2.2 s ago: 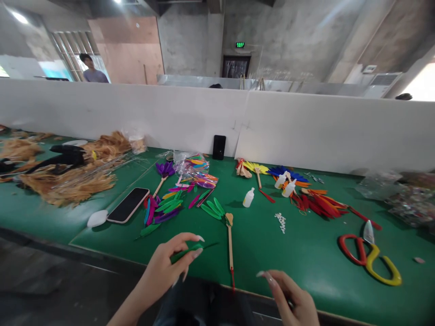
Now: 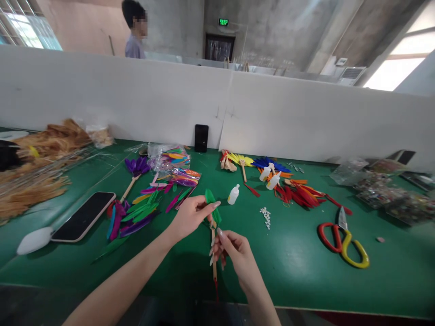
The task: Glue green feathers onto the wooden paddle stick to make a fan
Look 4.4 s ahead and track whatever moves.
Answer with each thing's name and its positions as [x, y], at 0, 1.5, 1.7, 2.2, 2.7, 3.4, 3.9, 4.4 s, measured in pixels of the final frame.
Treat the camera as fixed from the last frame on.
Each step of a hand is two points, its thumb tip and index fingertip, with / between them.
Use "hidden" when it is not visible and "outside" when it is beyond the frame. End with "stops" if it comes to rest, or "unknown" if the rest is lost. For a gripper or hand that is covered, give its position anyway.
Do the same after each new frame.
left hand: [220, 204]/[209, 215] [213, 196]/[200, 200] [214, 197]/[201, 200] [214, 199]/[201, 201] [213, 202]/[200, 201] [211, 195]/[204, 199] [205, 197]/[196, 200] [203, 197]/[195, 201]
right hand: [219, 231]/[214, 246] [207, 240]/[221, 213] [210, 236]/[217, 213] [209, 235]/[213, 214] stops

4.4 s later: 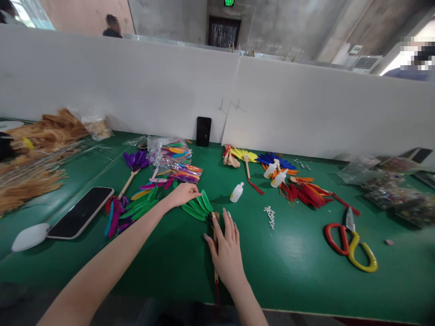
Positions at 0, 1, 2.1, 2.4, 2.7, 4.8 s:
left hand: [205, 195]/[196, 199] [183, 220]/[189, 214] [155, 190]/[146, 191] [151, 192]/[148, 193] [142, 183]/[140, 184] [219, 261]/[209, 271]
right hand: [209, 234]/[213, 215] [210, 235]/[211, 216] [231, 237]/[233, 225] [225, 238]/[228, 229] [231, 234]/[232, 219] unknown

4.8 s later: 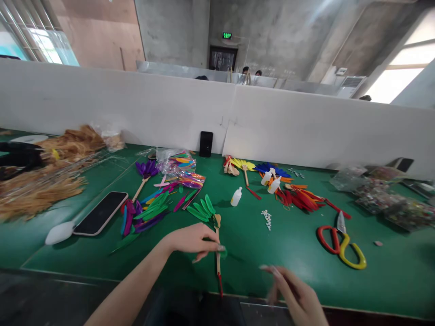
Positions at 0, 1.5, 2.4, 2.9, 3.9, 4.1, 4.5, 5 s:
green feather: [219, 250] [219, 197] [219, 202] stops
left hand: [223, 246]/[214, 256] [224, 192]/[217, 196] [223, 197]/[217, 200] [214, 188]/[213, 190] [191, 202]/[194, 201] [182, 207]/[184, 207] [159, 215]/[162, 212] [159, 217]/[158, 208]

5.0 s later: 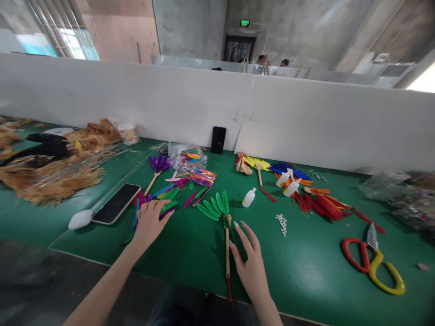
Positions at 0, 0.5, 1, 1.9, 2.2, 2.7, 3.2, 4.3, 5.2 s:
left hand: [169, 211]/[168, 203] [168, 201]/[169, 197] [169, 201]/[170, 197] [170, 202]/[170, 197] [169, 202]/[169, 197] [169, 202]/[168, 197] [168, 202]/[168, 197] [208, 241]/[212, 230] [215, 262]/[218, 244]
right hand: [234, 244]/[236, 226] [228, 241]/[230, 221] [225, 241]/[227, 221] unknown

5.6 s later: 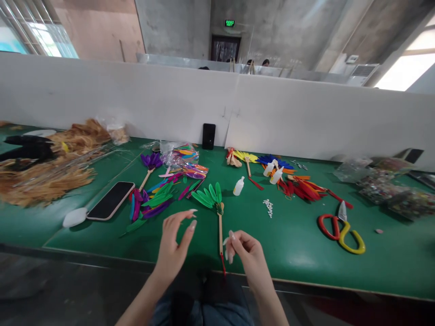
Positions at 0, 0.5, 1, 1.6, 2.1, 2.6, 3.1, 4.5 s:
green feather: hidden hidden [163, 187] [187, 203] [226, 229] [229, 237] [227, 231] [216, 187]
left hand: [190, 225]/[191, 214] [167, 193]/[162, 186] [166, 186]/[164, 186] [187, 202]/[185, 215] [155, 201]/[155, 212] [200, 225]/[200, 223] [231, 244]/[222, 244] [221, 185]/[213, 190]
right hand: [231, 233]/[228, 250] [260, 250]/[260, 270] unknown

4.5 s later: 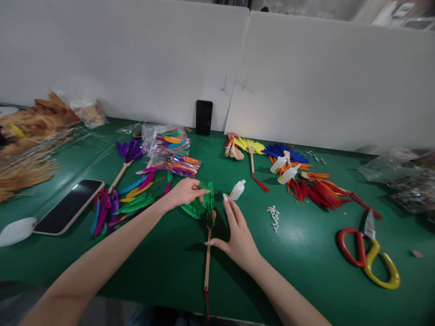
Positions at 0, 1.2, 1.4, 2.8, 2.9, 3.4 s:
left hand: [213, 191]/[202, 197] [210, 187]/[204, 191] [210, 188]/[204, 190] [203, 183]/[196, 189] [207, 185]/[198, 189] [202, 184]/[196, 188]
right hand: [207, 240]/[224, 199] [204, 244]/[208, 209] [204, 245]/[208, 210] stops

